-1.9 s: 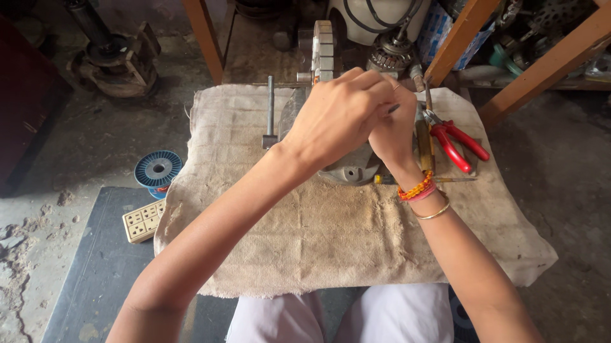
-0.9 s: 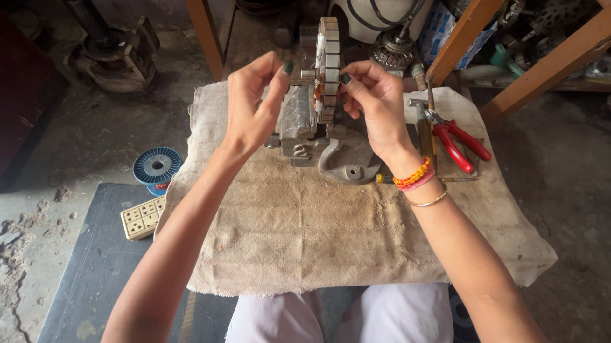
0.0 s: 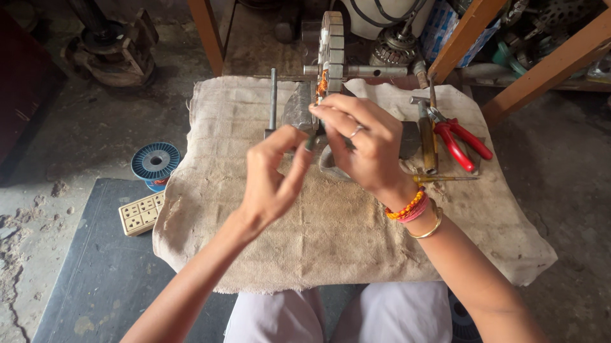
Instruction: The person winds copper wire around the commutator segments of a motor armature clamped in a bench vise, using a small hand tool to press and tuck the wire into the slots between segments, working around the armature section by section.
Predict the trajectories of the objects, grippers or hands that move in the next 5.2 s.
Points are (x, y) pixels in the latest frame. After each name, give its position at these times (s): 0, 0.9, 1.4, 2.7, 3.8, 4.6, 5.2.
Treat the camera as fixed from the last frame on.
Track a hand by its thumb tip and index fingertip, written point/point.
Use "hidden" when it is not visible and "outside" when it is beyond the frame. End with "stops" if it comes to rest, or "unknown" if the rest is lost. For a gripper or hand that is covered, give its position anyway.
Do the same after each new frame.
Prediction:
thin copper wire: (316, 124) (335, 93) (348, 85) (345, 71) (305, 95) (333, 124) (342, 99)
left hand: (307, 145)/(312, 150) (301, 123)/(315, 75) (299, 127)/(310, 78) (330, 72)/(319, 62) (285, 112)/(285, 121) (330, 145)/(323, 144) (324, 123)/(324, 136)
right hand: (328, 118)/(319, 107) (354, 102)/(351, 97) (368, 77)/(363, 76) (353, 62)/(348, 62) (360, 83)/(350, 69) (342, 107)/(338, 103) (358, 86)/(355, 84)

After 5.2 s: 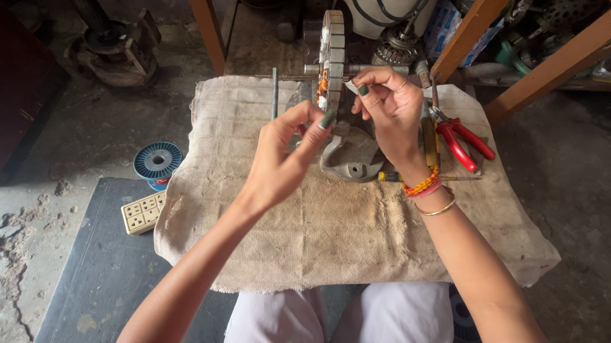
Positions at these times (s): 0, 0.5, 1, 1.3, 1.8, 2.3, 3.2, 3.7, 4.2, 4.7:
thin copper wire: (344, 99) (335, 80) (336, 64) (332, 64) (308, 75) (301, 120) (341, 118) (339, 91) (331, 65) (308, 79)
left hand: (325, 123)/(326, 136) (304, 76)/(308, 87) (313, 59)/(312, 59) (308, 57)/(305, 58) (274, 61)/(275, 64) (281, 145)/(282, 152) (327, 149)/(328, 142) (314, 114)/(319, 100) (307, 67)/(310, 57) (274, 76)/(281, 70)
right hand: (359, 86)/(357, 84) (354, 83)/(356, 88) (354, 56)/(357, 60) (348, 58)/(351, 58) (346, 64)/(342, 60) (339, 107)/(329, 98) (353, 92)/(349, 88) (351, 75)/(345, 72) (357, 67)/(351, 66) (345, 75)/(341, 71)

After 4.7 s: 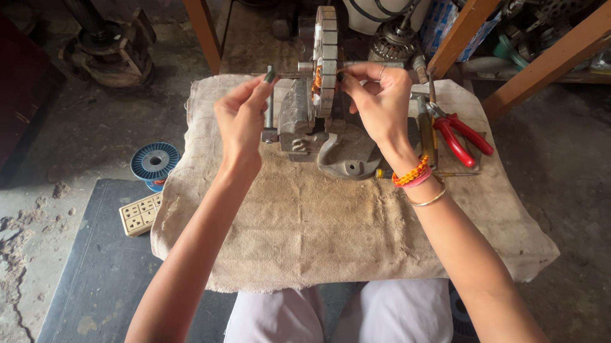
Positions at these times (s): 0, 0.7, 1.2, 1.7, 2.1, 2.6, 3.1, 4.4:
thin copper wire: (304, 76) (315, 145) (336, 142) (333, 98) (325, 63) (323, 58) (325, 56) (320, 143)
left hand: (270, 74)/(276, 67) (308, 175)/(310, 167) (332, 173)/(332, 162) (308, 127)/(311, 122) (297, 54)/(298, 49) (293, 46)/(294, 41) (300, 43)/(300, 31) (317, 179)/(320, 173)
right hand: (341, 72)/(337, 68) (330, 127)/(313, 120) (341, 103)/(333, 96) (353, 78)/(349, 69) (354, 73)/(345, 69) (356, 72)/(345, 67) (354, 70)/(344, 66) (323, 112)/(317, 107)

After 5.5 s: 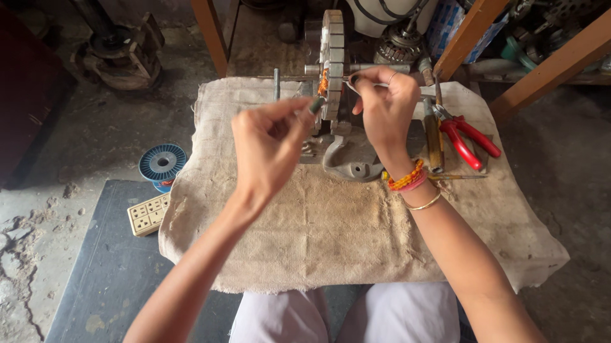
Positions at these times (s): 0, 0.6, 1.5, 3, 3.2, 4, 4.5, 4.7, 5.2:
thin copper wire: (336, 90) (344, 77) (292, 103) (341, 96) (326, 66) (328, 60) (294, 104) (306, 136) (343, 142)
left hand: (308, 108)/(310, 103) (321, 77)/(329, 70) (261, 115)/(271, 120) (317, 119)/(325, 112) (290, 62)/(301, 60) (286, 54)/(301, 50) (259, 123)/(271, 127) (289, 163)/(299, 163) (335, 176)/(343, 172)
right hand: (359, 76)/(350, 75) (362, 77)/(354, 79) (358, 83)/(354, 76) (359, 83)/(357, 81) (361, 75)/(356, 73) (362, 72)/(358, 71) (360, 85)/(356, 77) (335, 112)/(323, 106) (342, 107)/(339, 101)

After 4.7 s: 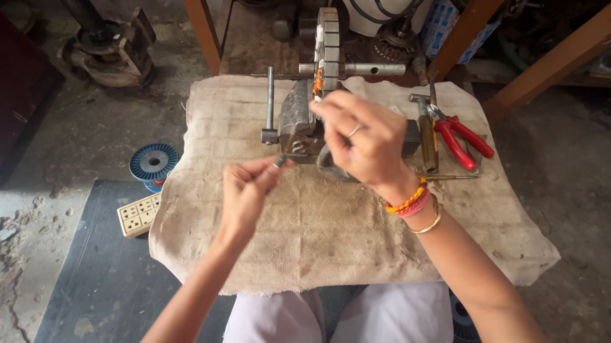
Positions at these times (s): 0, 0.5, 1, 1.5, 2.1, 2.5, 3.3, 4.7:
thin copper wire: (300, 135) (337, 142) (347, 130) (326, 64) (323, 58) (283, 76) (331, 144) (296, 116)
left hand: (283, 163)/(293, 162) (329, 176)/(338, 172) (343, 169)/(350, 163) (290, 63)/(302, 64) (286, 55)/(298, 47) (231, 85)/(245, 82) (329, 182)/(342, 185) (272, 151)/(285, 156)
right hand: (329, 112)/(318, 105) (336, 107)/(334, 101) (358, 89)/(356, 85) (353, 69)/(349, 70) (353, 68)/(349, 68) (347, 79)/(342, 74) (336, 107)/(330, 100) (348, 97)/(342, 87)

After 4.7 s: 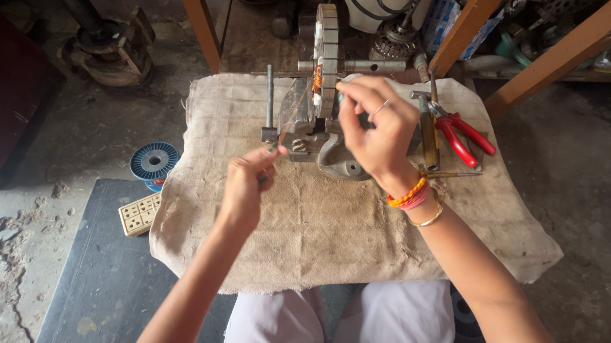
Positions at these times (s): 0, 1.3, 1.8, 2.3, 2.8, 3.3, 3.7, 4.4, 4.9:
thin copper wire: (296, 114) (345, 101) (311, 59) (287, 110) (320, 144) (348, 120) (319, 61) (279, 97) (312, 152)
left hand: (273, 149)/(285, 154) (336, 133)/(351, 133) (264, 61)/(282, 55) (249, 142)/(267, 144) (321, 174)/(339, 182) (342, 155)/(357, 157) (278, 61)/(293, 62) (232, 127)/(248, 124) (308, 186)/(322, 193)
right hand: (348, 95)/(342, 85) (359, 77)/(357, 72) (356, 64)/(353, 64) (349, 85)/(347, 81) (319, 118)/(314, 111) (356, 90)/(354, 86) (360, 67)/(355, 70) (356, 76)/(352, 73) (317, 120)/(310, 111)

